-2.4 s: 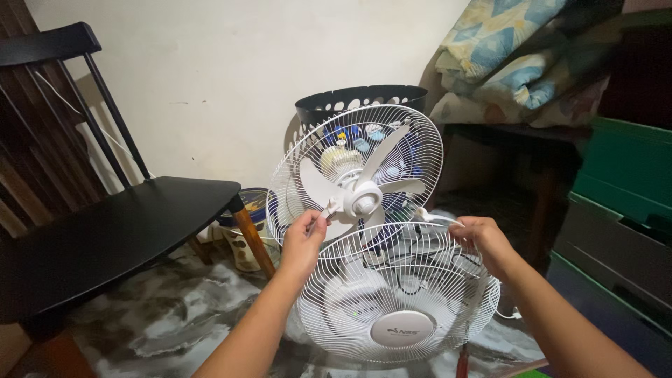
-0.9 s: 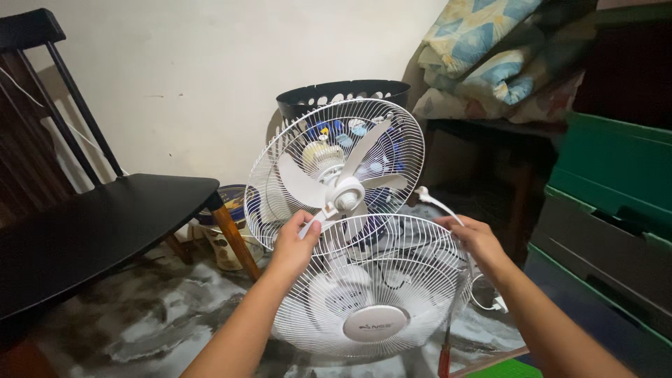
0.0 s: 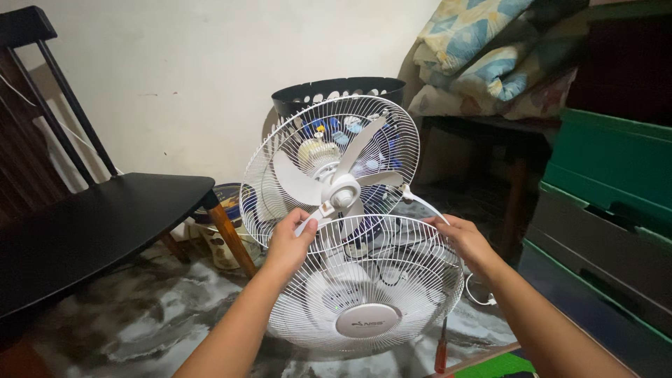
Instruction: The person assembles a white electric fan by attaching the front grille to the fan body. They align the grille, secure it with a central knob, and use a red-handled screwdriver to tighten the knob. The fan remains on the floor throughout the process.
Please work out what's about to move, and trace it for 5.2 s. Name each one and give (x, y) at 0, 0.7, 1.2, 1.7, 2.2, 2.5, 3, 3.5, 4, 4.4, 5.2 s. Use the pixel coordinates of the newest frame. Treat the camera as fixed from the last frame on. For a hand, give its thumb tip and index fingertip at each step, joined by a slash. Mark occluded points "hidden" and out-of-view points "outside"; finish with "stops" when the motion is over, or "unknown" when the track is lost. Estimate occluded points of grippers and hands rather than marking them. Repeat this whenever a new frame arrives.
white front fan grille: (365, 286) (366, 288) (367, 286) (366, 287) (366, 288) (367, 291) (379, 301) (373, 301) (371, 303) (371, 306) (369, 311)
white plastic grille rim band: (426, 205) (427, 207) (427, 208) (426, 208) (414, 216) (405, 221) (398, 226) (404, 230) (404, 234) (401, 239) (391, 246)
left hand: (316, 220)/(312, 226) (318, 220)/(314, 227) (317, 219)/(313, 226) (318, 220)/(315, 227) (320, 222)/(317, 228) (319, 223)/(315, 227) (314, 237)/(313, 243) (300, 245)/(300, 249) (299, 246)/(302, 252) (301, 248)/(305, 252) (305, 250)/(309, 255)
right hand: (436, 225)/(422, 224) (440, 228)/(432, 234) (440, 229)/(436, 237) (442, 230)/(435, 238) (428, 231)/(430, 243) (421, 235)/(419, 241) (424, 228)/(433, 249) (427, 234)/(440, 255) (430, 239)/(431, 256) (427, 243)/(433, 262) (413, 246)/(414, 261)

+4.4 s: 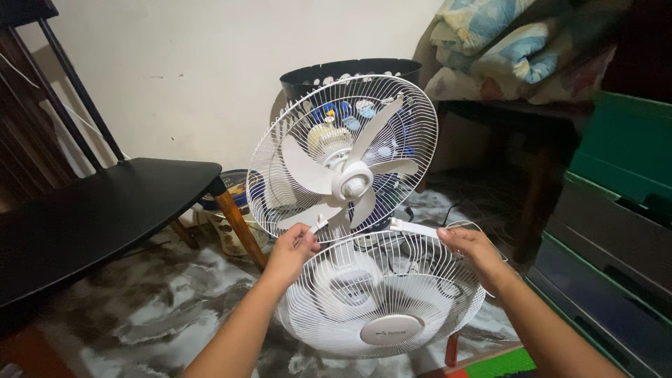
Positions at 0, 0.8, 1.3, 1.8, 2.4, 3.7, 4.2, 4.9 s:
white plastic grille rim band: (415, 228) (404, 235) (402, 233) (407, 233) (404, 230) (407, 231) (405, 234) (401, 237)
left hand: (311, 235)/(315, 240) (316, 238)/(319, 242) (327, 240)/(329, 245) (313, 246)/(314, 245) (319, 251)/(319, 251) (298, 228)/(302, 225) (300, 228)/(305, 228) (343, 250)/(337, 242)
right hand: (442, 232)/(448, 252) (428, 236)/(429, 251) (427, 233)/(433, 250) (432, 233)/(431, 247) (432, 233)/(433, 248) (430, 232)/(430, 247) (425, 233)/(434, 251) (428, 238)/(425, 253)

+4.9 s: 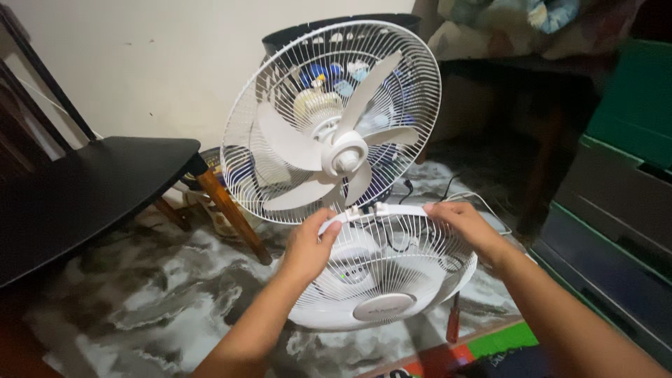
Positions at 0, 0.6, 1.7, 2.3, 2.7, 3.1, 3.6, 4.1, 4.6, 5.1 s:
white front fan grille: (378, 269) (377, 272) (377, 274) (375, 271) (372, 270) (369, 271) (373, 278) (364, 277) (371, 271) (369, 270)
white plastic grille rim band: (401, 210) (397, 210) (343, 220) (339, 222) (336, 223) (329, 226) (331, 236) (329, 248) (335, 242) (335, 240)
left hand: (339, 224)/(334, 217) (348, 226)/(341, 218) (352, 221)/(349, 214) outside/(350, 373) outside/(349, 376) (350, 373)/(347, 366) (345, 353)/(340, 347) (345, 341)/(339, 335) (343, 347)/(341, 340) (337, 349)/(331, 351)
right hand: (429, 210)/(426, 226) (422, 208)/(415, 223) (358, 216)/(355, 210) (360, 213)/(358, 211) (357, 216)/(355, 213) (351, 219)/(350, 214) (353, 226)/(353, 216) (355, 243)/(353, 235) (360, 236)/(357, 229) (360, 232)/(358, 228)

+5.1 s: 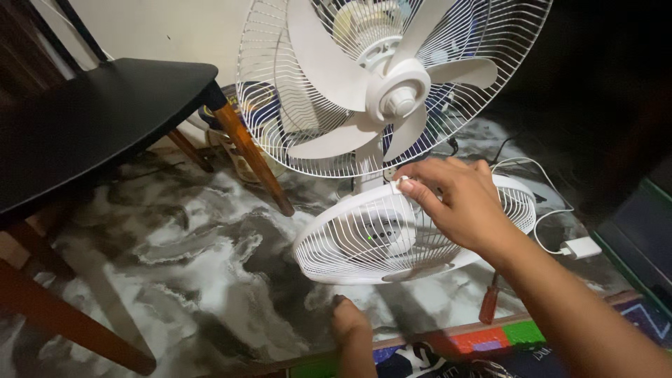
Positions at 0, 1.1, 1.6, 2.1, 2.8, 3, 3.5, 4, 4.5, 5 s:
white front fan grille: (407, 233) (419, 244) (417, 239) (415, 238) (414, 238) (412, 238) (416, 240) stops
white plastic grille rim band: (370, 194) (373, 188) (400, 191) (402, 189) (405, 187) (405, 187) (428, 185) (426, 186) (425, 185) (405, 190)
left hand: (353, 305)/(347, 306) (427, 233)/(432, 225) (395, 186)/(395, 171) (395, 184)/(391, 175) (402, 182)/(398, 177) (403, 183)/(399, 176) (413, 186)/(407, 179) (403, 184)/(398, 176) stops
right hand: (401, 187)/(398, 183) (409, 181)/(406, 175) (413, 188)/(406, 179) (410, 190)/(403, 184) (408, 189)/(403, 180) (409, 190)/(404, 182) (427, 192)/(428, 185) (423, 195)/(420, 186) stops

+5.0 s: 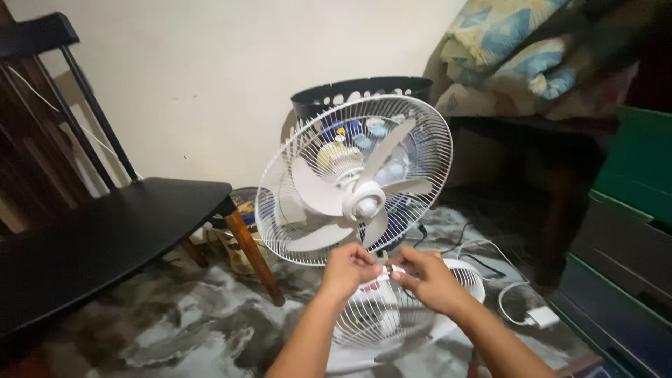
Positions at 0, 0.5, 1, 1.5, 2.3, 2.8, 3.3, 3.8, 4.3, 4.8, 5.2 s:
white front fan grille: (397, 317) (392, 318) (408, 280) (412, 212) (431, 202) (409, 204) (415, 208) (417, 209) (424, 198) (410, 200) (410, 199)
white plastic grille rim band: (382, 273) (376, 277) (384, 215) (370, 124) (401, 98) (388, 112) (394, 114) (383, 124) (382, 126) (380, 125) (381, 119)
white electric fan body: (359, 197) (359, 197) (359, 197) (359, 197) (359, 191) (360, 196) (357, 205) (346, 202) (334, 194) stops
left hand: (380, 270)/(372, 263) (383, 266)/(372, 259) (372, 227)/(366, 213) (305, 169)/(293, 142) (326, 146)/(310, 146) (354, 166)/(339, 148) (407, 109)/(393, 119) (397, 118)/(383, 127) (393, 121)/(379, 126) (386, 123)/(380, 125) (382, 117)/(375, 114)
right hand: (393, 277)/(394, 269) (384, 272)/(388, 269) (398, 202)/(401, 199) (420, 81)/(426, 99) (462, 41)/(452, 55) (436, 67)/(428, 78) (410, 88)/(406, 96) (400, 99)/(400, 88) (399, 108)/(401, 107) (395, 108)/(395, 107) (397, 108)/(395, 110)

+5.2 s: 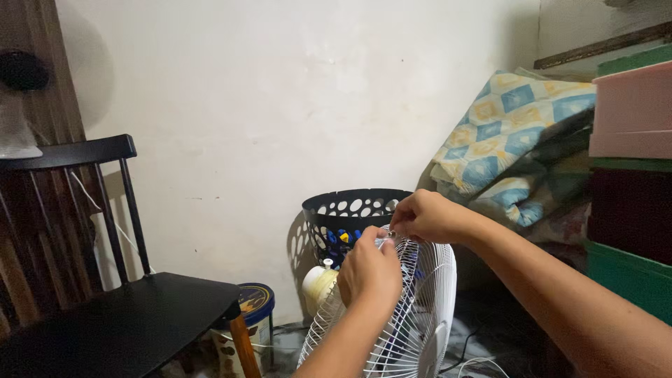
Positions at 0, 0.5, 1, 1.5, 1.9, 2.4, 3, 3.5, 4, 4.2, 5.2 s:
white front fan grille: (415, 315) (411, 315) (418, 318) (415, 318) (421, 320) (419, 323) (421, 324) (410, 330) (400, 329) (405, 327) (415, 319)
white plastic grille rim band: (387, 240) (392, 235) (394, 243) (389, 245) (392, 247) (391, 250) (384, 247) (385, 252) (383, 251) (382, 254) (390, 257)
white electric fan body: (341, 307) (338, 309) (337, 309) (336, 310) (335, 311) (335, 312) (333, 313) (329, 315) (325, 313) (326, 313) (332, 306)
left hand: (389, 241)/(382, 236) (390, 243)/(389, 231) (390, 245)/(390, 233) (390, 245)/(385, 238) (390, 247)/(388, 242) (391, 249)/(389, 246) (386, 249)/(384, 244) (392, 254)/(382, 247) (383, 262)/(376, 256) (390, 265)/(382, 237) (388, 269)/(389, 241)
right hand: (400, 231)/(398, 232) (406, 227)/(394, 226) (398, 245)/(393, 231) stops

